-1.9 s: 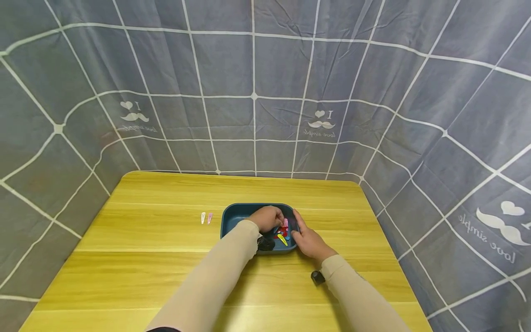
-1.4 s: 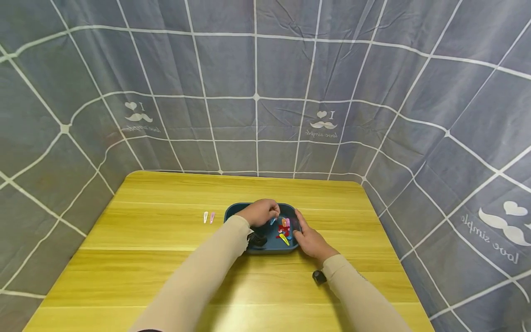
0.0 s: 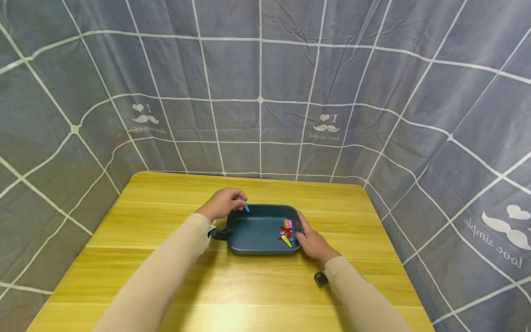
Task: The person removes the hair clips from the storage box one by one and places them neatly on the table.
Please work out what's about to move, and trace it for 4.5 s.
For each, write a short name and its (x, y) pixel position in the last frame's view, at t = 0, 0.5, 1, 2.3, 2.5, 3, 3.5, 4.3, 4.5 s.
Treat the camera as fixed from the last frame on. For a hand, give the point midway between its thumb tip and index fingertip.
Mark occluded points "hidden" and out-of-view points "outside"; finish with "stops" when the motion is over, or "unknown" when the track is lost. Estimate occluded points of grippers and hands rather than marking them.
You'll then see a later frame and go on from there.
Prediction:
blue hair clip: (246, 207) (237, 205) (226, 200) (205, 203) (202, 205) (198, 207) (200, 214) stops
left hand: (243, 204) (232, 202) (222, 198) (201, 197) (199, 199) (197, 204) (199, 211) stops

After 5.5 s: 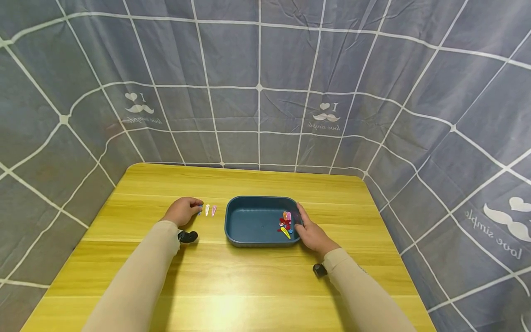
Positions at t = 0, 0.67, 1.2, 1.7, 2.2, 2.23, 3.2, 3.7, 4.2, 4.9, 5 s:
left hand: (199, 207) (200, 206) (196, 200) (212, 183) (250, 191) (252, 191) (284, 211) (287, 219) (288, 223) (286, 227) (286, 228)

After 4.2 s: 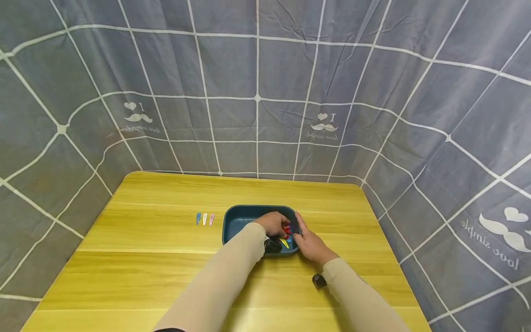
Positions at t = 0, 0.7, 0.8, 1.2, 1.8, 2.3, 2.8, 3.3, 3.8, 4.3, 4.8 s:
left hand: (287, 231) (284, 236) (284, 236) (284, 236) (284, 235) (284, 235) (283, 236) (286, 236) (284, 234) (283, 226) (277, 218)

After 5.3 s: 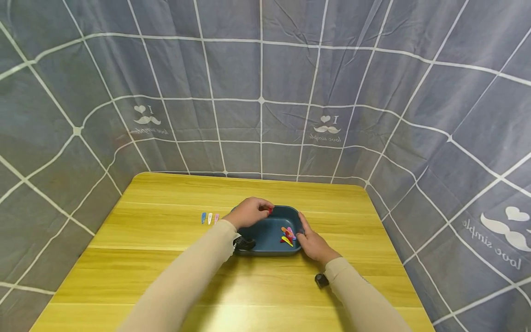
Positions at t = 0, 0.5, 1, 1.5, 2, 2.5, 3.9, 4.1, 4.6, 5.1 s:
dark red hair clip: (270, 209) (262, 205) (247, 199) (225, 198) (205, 202) (194, 207) (198, 213) stops
left hand: (269, 211) (261, 207) (247, 200) (225, 199) (204, 201) (193, 208) (195, 213) stops

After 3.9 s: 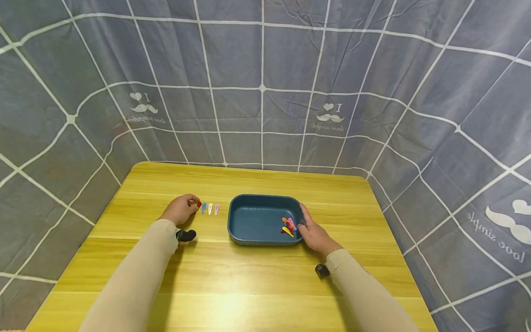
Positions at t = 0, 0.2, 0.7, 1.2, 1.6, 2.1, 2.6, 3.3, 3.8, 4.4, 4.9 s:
left hand: (195, 205) (196, 205) (195, 205) (195, 206) (196, 206) (196, 206) (195, 193) (247, 193) (269, 203) (279, 212) (285, 220)

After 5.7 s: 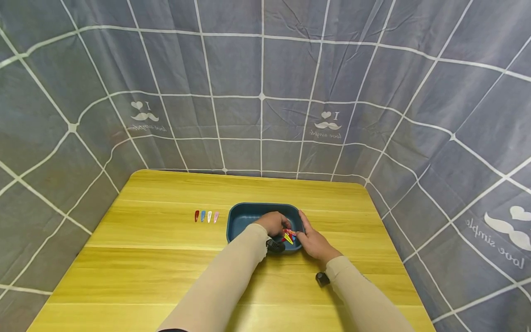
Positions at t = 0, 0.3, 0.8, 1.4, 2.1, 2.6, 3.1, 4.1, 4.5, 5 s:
red hair clip: (288, 231) (288, 232) (289, 233) (289, 234) (288, 229) (286, 228) (283, 225) (267, 209) (256, 208) (239, 205)
left hand: (285, 234) (284, 234) (285, 234) (285, 233) (285, 229) (282, 227) (278, 224) (263, 209) (254, 205) (235, 202)

